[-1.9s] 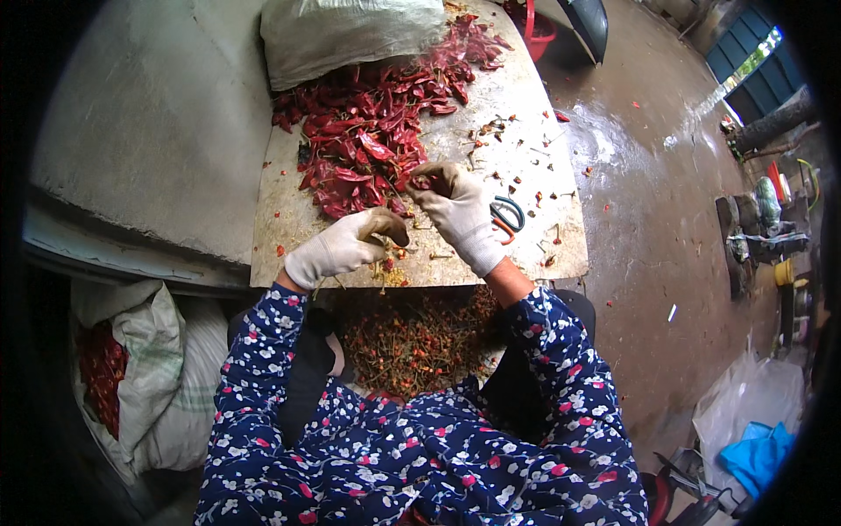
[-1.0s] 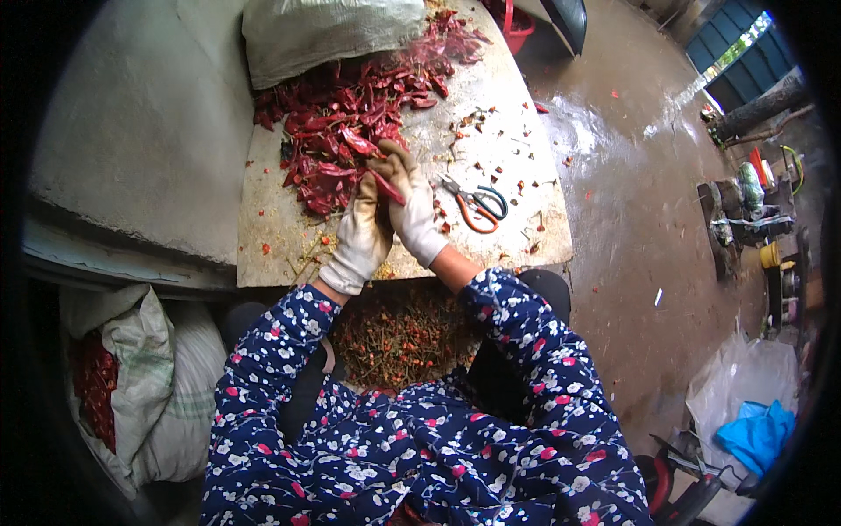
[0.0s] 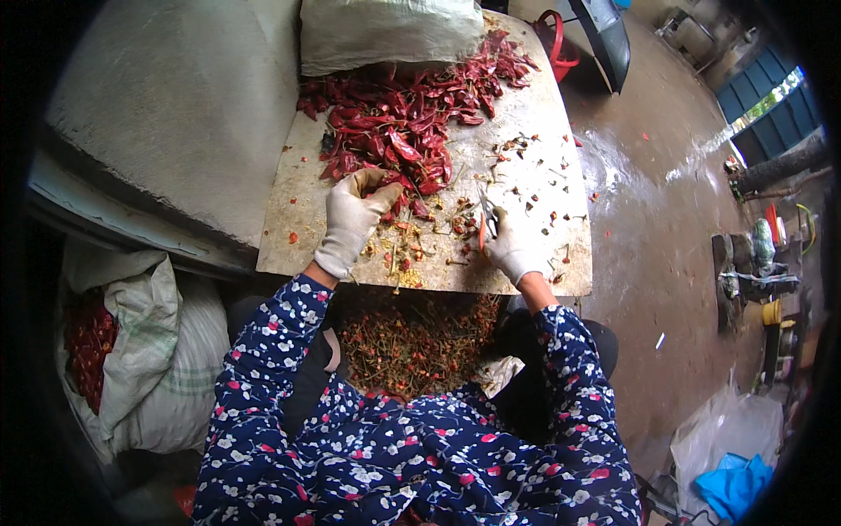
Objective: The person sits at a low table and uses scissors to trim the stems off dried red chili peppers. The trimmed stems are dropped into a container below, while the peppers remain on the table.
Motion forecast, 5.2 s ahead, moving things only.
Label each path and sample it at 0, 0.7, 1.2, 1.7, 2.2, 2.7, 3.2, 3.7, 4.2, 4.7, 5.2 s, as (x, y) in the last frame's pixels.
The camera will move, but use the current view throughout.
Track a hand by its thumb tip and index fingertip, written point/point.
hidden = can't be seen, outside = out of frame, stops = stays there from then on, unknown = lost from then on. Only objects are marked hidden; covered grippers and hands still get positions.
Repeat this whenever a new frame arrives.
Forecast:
scissors with orange and blue handles: (488, 218) (439, 223) (443, 243) (498, 201) (509, 182) (499, 179) (450, 212) (441, 210) (437, 213) (493, 198) (470, 203)
dried red chili pepper: (389, 188) (400, 202) (395, 193) (61, 292) hidden hidden hidden hidden hidden hidden hidden
handful of dried red chili peppers: hidden hidden hidden hidden hidden hidden (402, 181) (404, 195) (402, 197) (341, 165) (344, 167)
left hand: (398, 186)/(386, 179) (410, 210)/(406, 198) (403, 191)/(395, 186) (66, 291)/(52, 288) (377, 225)/(380, 213) (405, 221)/(410, 212) (387, 173)/(393, 167) (399, 189)/(408, 185) (403, 194)/(405, 190) (342, 154)/(343, 151) (351, 171)/(338, 163)
right hand: (482, 223)/(492, 214) (443, 231)/(441, 207) (437, 240)/(446, 242) (484, 200)/(482, 185) (487, 175)/(486, 166) (483, 183)/(485, 173) (450, 214)/(455, 203) (444, 215)/(448, 200) (444, 219)/(448, 196) (478, 183)/(466, 181) (449, 201)/(447, 197)

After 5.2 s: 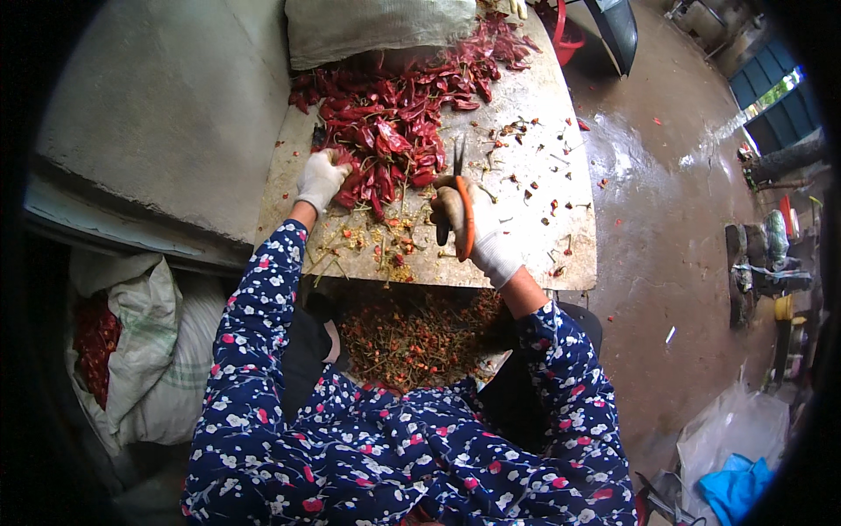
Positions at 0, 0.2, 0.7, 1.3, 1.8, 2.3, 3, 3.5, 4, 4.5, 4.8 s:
scissors with orange and blue handles: (459, 195) (434, 208) (425, 209) (433, 220) (494, 194) (463, 191) (420, 210) (477, 197) (424, 208) (420, 215) (419, 214)
handful of dried red chili peppers: (339, 159) (346, 153) (386, 187) (397, 179) (306, 159) (353, 167) (369, 175) stops
left hand: (346, 163)/(334, 156) (353, 155)/(350, 142) (398, 193)/(397, 184) (389, 180)/(401, 168) (328, 166)/(323, 156) (357, 176)/(348, 152) (383, 194)/(374, 171) (386, 204)/(378, 178) (384, 192)/(387, 169) (389, 201)/(388, 180) (393, 214)/(391, 193)
right hand: (439, 192)/(439, 188) (428, 207)/(434, 200) (431, 213)/(438, 206) (447, 203)/(400, 221) (513, 165)/(477, 162) (445, 183)/(440, 183) (420, 216)/(431, 209) (475, 164)/(448, 163) (423, 209)/(426, 190) (421, 217)/(423, 200) (421, 216)/(424, 204)

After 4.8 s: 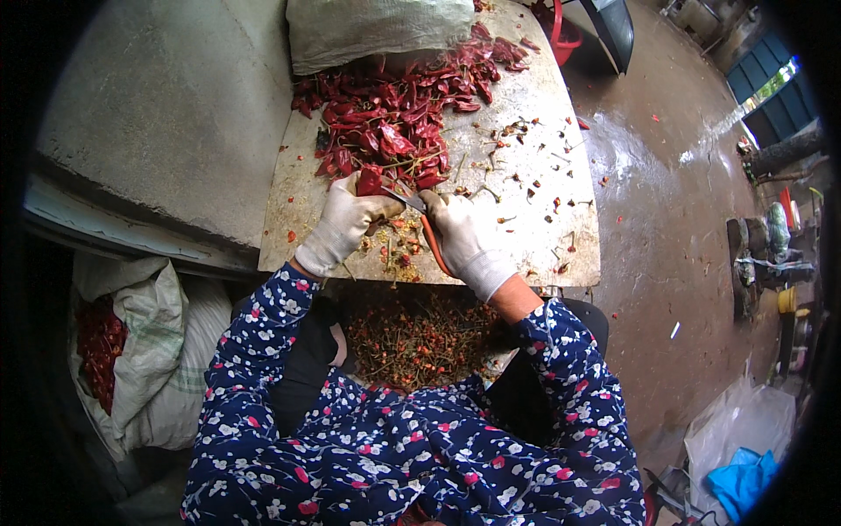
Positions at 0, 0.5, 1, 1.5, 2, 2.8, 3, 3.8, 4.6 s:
scissors with orange and blue handles: (423, 214) (421, 214) (418, 219) (467, 195) (463, 190) (428, 206) (428, 208) (425, 210) (433, 198)
handful of dried red chili peppers: (372, 183) (374, 185) (372, 183) (326, 157) (356, 157) (376, 173) (378, 180) (374, 172) (376, 179)
left hand: (398, 214)/(395, 193) (398, 211)/(398, 187) (399, 206)/(396, 180) (338, 168)/(341, 164) (373, 165)/(359, 149) (395, 183)/(382, 160) (392, 188)/(379, 161) (397, 186)/(390, 163) (383, 188)/(384, 168)
right hand: (425, 216)/(428, 204) (428, 217)/(426, 196) (418, 229)/(424, 221) (463, 177)/(438, 179) (446, 184)/(444, 181) (431, 209)/(442, 203) (438, 216)/(446, 207) (427, 220)/(436, 212) (435, 196)/(434, 174)

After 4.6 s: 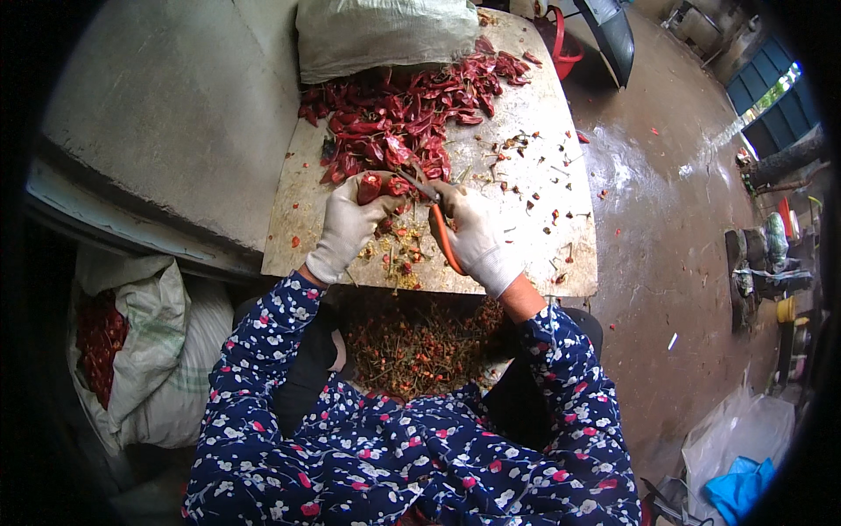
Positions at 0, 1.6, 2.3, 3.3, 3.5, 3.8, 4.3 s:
scissors with orange and blue handles: (436, 208) (457, 213) (492, 225) (492, 185) (484, 188) (451, 218) (427, 223)
handful of dried red chili peppers: hidden hidden hidden hidden hidden (359, 181) (387, 195)
left hand: (388, 197)/(388, 177) (396, 203)/(397, 187) (381, 206)/(390, 192) (343, 215)/(351, 191) (356, 218)/(363, 193) (366, 184)/(361, 172) (393, 201)/(385, 186)
right hand: (438, 206)/(437, 185) (451, 195)/(449, 181) (470, 197)/(463, 192) (470, 180)/(473, 173) (463, 189)/(467, 182) (440, 205)/(442, 200) (428, 228)/(436, 231)

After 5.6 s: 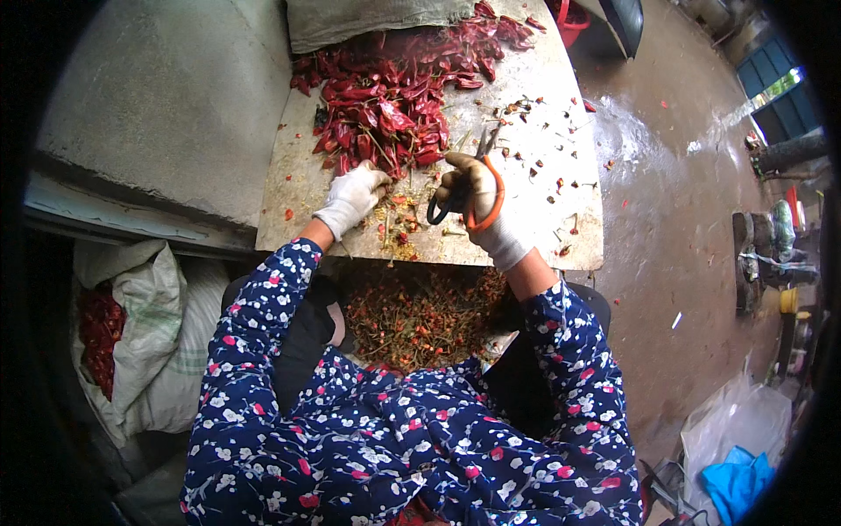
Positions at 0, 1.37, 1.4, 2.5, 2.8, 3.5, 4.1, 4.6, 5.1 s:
scissors with orange and blue handles: (476, 176) (424, 198) (427, 197) (464, 174) (452, 184) (457, 172) (504, 164) (502, 159) (439, 186)
handful of dried red chili peppers: (381, 184) (386, 163) (387, 163) (381, 158) (387, 162) (412, 168) (389, 167) (408, 164) (390, 149)
left hand: (383, 188)/(385, 177) (393, 164)/(389, 158) (391, 164)/(387, 157) (374, 174)/(382, 165) (383, 174)/(387, 152) (403, 180)/(406, 156) (394, 166)/(394, 153) (390, 171)/(415, 155) (403, 159)/(400, 143)
right hand: (466, 158)/(446, 158) (424, 203)/(429, 203) (424, 200)/(428, 202) (446, 170)/(448, 168) (431, 180)/(437, 164) (430, 171)/(439, 157) (481, 140)/(470, 143) (495, 135)/(478, 135) (446, 188)/(454, 183)

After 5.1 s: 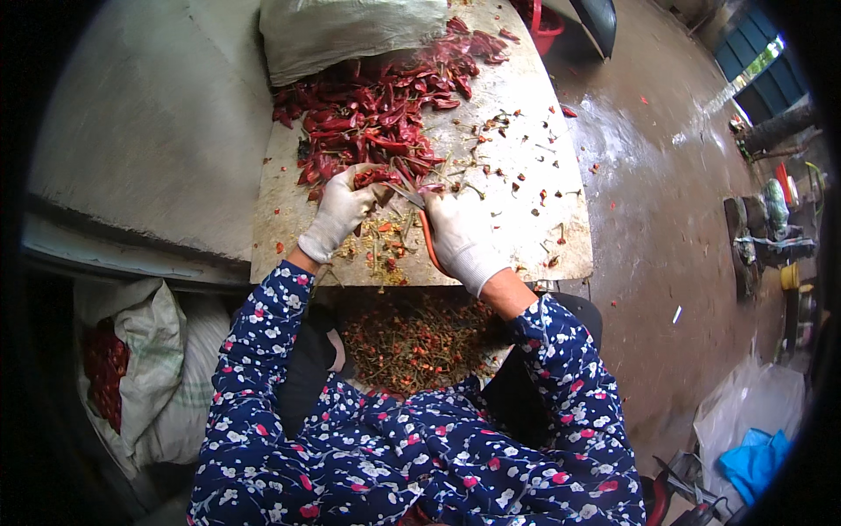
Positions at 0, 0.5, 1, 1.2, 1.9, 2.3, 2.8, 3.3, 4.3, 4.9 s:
scissors with orange and blue handles: (422, 210) (416, 213) (504, 176) (495, 177) (453, 181) (411, 199) (416, 206) (411, 204) (409, 204) (429, 207)
handful of dried red chili peppers: (372, 178) (373, 192) (362, 187) (361, 164) (367, 174) (359, 190) (363, 174) (367, 194) stops
left hand: (385, 187)/(382, 171) (385, 194)/(379, 171) (366, 184)/(375, 176) (376, 170)/(378, 160) (376, 170)/(376, 165) (353, 168)/(364, 163) (370, 185)/(362, 166) (373, 193)/(374, 177) (364, 187)/(375, 175) (351, 180)/(372, 173)
right hand: (428, 212)/(437, 206) (415, 219)/(422, 222) (512, 145)/(486, 138) (499, 155)/(471, 146) (434, 173)/(428, 175) (412, 202)/(416, 196) (419, 204)/(430, 208) (414, 208)/(424, 203) (416, 206)/(417, 188) (420, 187)/(427, 196)

